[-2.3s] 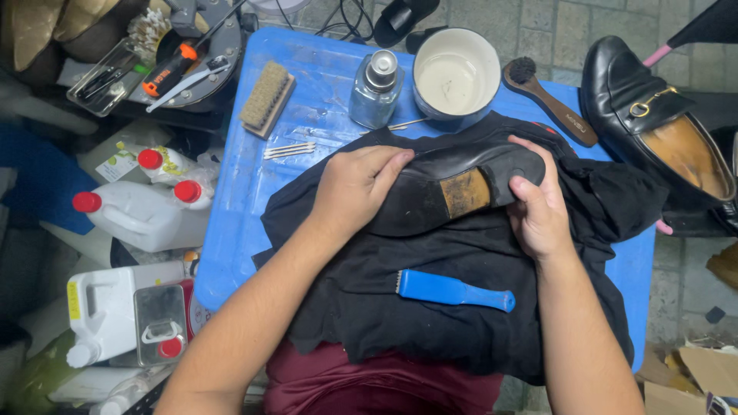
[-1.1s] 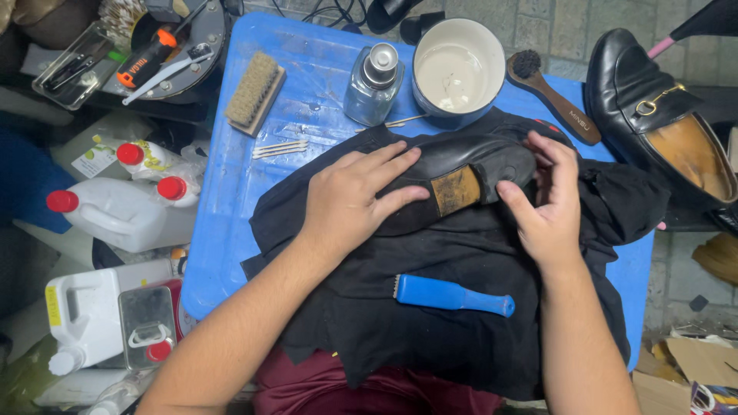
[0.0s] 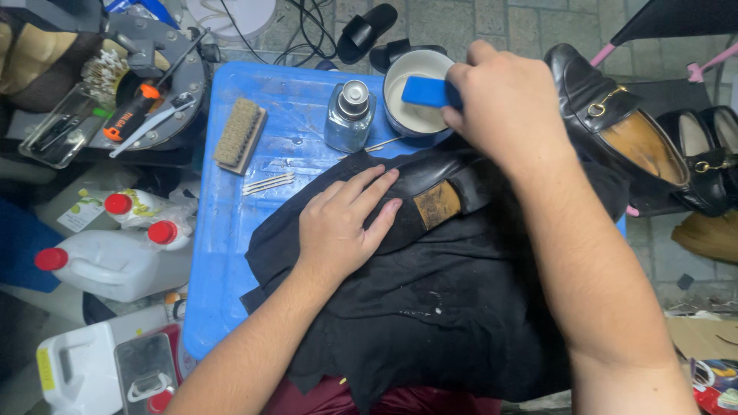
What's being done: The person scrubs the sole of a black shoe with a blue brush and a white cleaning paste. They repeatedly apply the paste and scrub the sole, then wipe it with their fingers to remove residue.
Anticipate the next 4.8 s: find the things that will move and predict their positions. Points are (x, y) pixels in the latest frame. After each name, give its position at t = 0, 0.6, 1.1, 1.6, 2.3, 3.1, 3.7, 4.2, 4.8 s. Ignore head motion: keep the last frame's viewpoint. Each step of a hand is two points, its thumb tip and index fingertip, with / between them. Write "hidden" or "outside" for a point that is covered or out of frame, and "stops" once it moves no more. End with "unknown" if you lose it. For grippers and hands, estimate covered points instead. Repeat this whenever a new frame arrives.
blue scrub brush: (447, 93) (492, 114) (496, 213) (513, 197) (506, 204) (520, 203) (496, 215) (526, 203) (526, 207)
left hand: (398, 204)/(394, 173) (410, 228)/(391, 170) (422, 251)/(413, 167) (426, 249)/(413, 173) (425, 246)/(415, 170) (427, 246)/(413, 173) (430, 245)/(417, 169) (427, 246)/(411, 173) (428, 247)/(411, 172)
right hand: (449, 115)/(463, 85) (485, 138)/(505, 103) (492, 221)/(519, 199) (493, 216)/(522, 194) (499, 215)/(529, 192) (493, 214)/(519, 195) (485, 217)/(511, 193) (501, 218)/(526, 200) (499, 220)/(522, 203)

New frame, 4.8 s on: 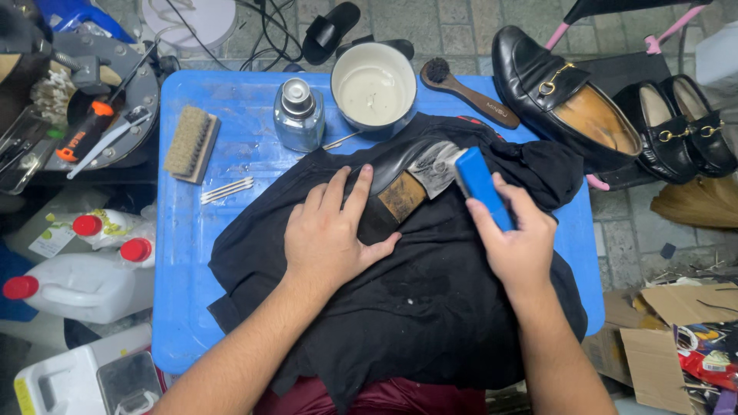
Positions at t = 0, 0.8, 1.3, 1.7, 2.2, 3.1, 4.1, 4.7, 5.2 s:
blue scrub brush: (485, 193) (465, 179) (456, 198) (465, 193) (487, 182) (484, 185) (449, 188) (449, 187) (462, 179)
right hand: (461, 208)/(482, 190) (450, 199)/(475, 173) (444, 207)/(466, 183) (454, 202)/(477, 176) (473, 191)/(497, 161) (466, 195)/(491, 169) (445, 199)/(466, 168) (450, 190)/(475, 163) (448, 193)/(475, 167)

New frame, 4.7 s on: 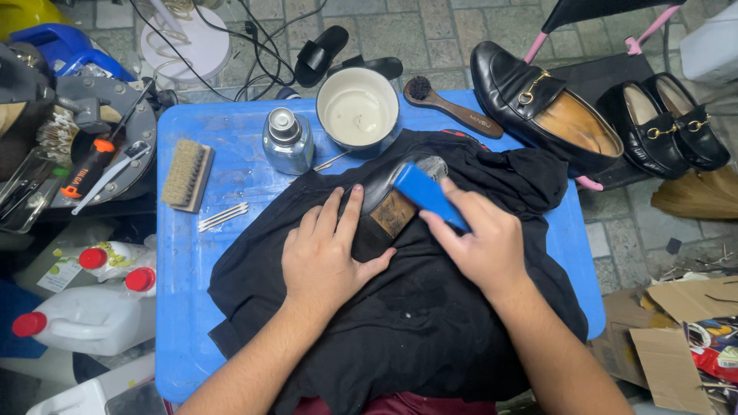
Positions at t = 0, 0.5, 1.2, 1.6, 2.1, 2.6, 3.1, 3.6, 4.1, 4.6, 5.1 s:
blue scrub brush: (436, 201) (448, 192) (449, 216) (448, 215) (433, 200) (471, 172) (431, 205) (445, 188) (454, 178) (429, 214) (453, 187)
right hand: (437, 203)/(459, 176) (435, 206)/(459, 179) (444, 218)/(467, 198) (442, 218)/(464, 199) (432, 204)/(457, 176) (440, 193)/(468, 166) (426, 212)/(449, 181) (433, 201)/(458, 173) (429, 201)/(455, 175) (427, 218)/(449, 191) (436, 205)/(460, 182)

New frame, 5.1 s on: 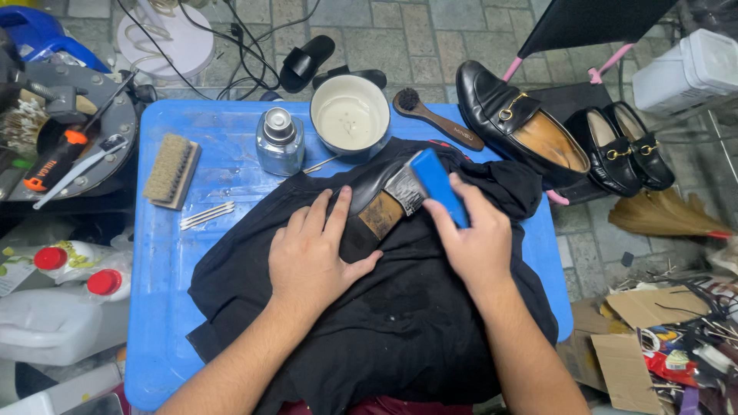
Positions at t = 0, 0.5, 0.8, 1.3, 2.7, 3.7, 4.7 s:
blue scrub brush: (442, 191) (428, 206) (443, 205) (433, 212) (448, 194) stops
left hand: (375, 259)/(345, 189) (375, 257)/(345, 187) (377, 258)/(347, 187) (376, 258)/(345, 189) (377, 263)/(346, 189) (379, 238)/(345, 174) (379, 243)/(348, 180)
right hand: (425, 208)/(448, 187) (419, 215)/(441, 192) (430, 216)/(453, 196) (420, 222)/(442, 199) (432, 207)/(454, 185) (435, 207)/(455, 183) (429, 210)/(450, 185)

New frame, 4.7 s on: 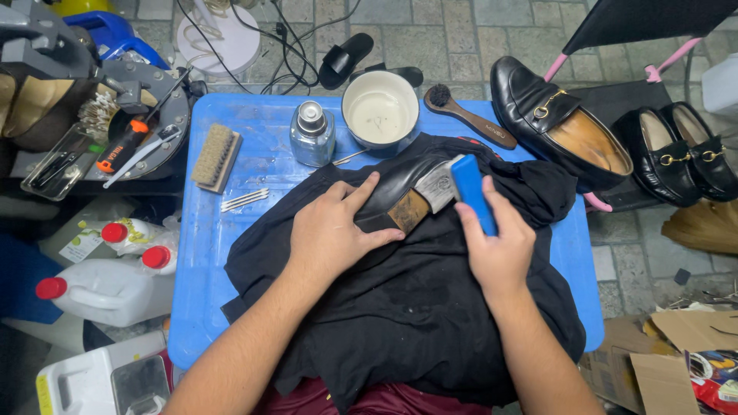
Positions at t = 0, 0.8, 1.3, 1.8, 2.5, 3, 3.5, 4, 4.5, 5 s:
blue scrub brush: (475, 198) (447, 193) (450, 193) (464, 186) (462, 185) (435, 205) (468, 182) (481, 183) (447, 195) (449, 261)
left hand: (402, 240)/(376, 176) (396, 230)/(365, 168) stops
right hand: (455, 210)/(479, 186) (439, 203)/(460, 174) (438, 206)/(458, 176) (447, 196)/(468, 170) (445, 195)/(467, 169) (436, 212)/(452, 181) (448, 197)/(470, 171) (466, 192)/(486, 169) (441, 201)/(460, 172) (446, 276)/(453, 245)

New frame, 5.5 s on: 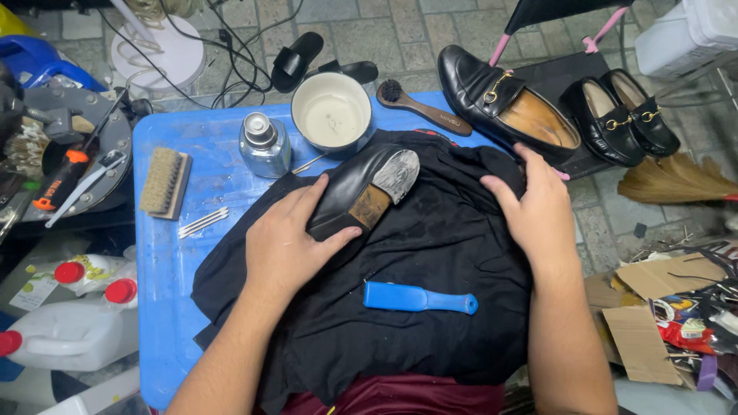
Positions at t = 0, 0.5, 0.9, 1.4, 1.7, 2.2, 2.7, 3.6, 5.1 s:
black cloth: (383, 267) (370, 264) (367, 263) (372, 262) (372, 264) (372, 266) (371, 265) (367, 262) (363, 268)
right hand: (493, 173)/(521, 152) (406, 169)/(398, 133) (384, 210)/(360, 186) (383, 198)/(369, 176) (394, 180)/(388, 139) (390, 196)/(378, 169) (379, 188)/(371, 163) (393, 201)/(400, 196) (376, 206)/(368, 187)

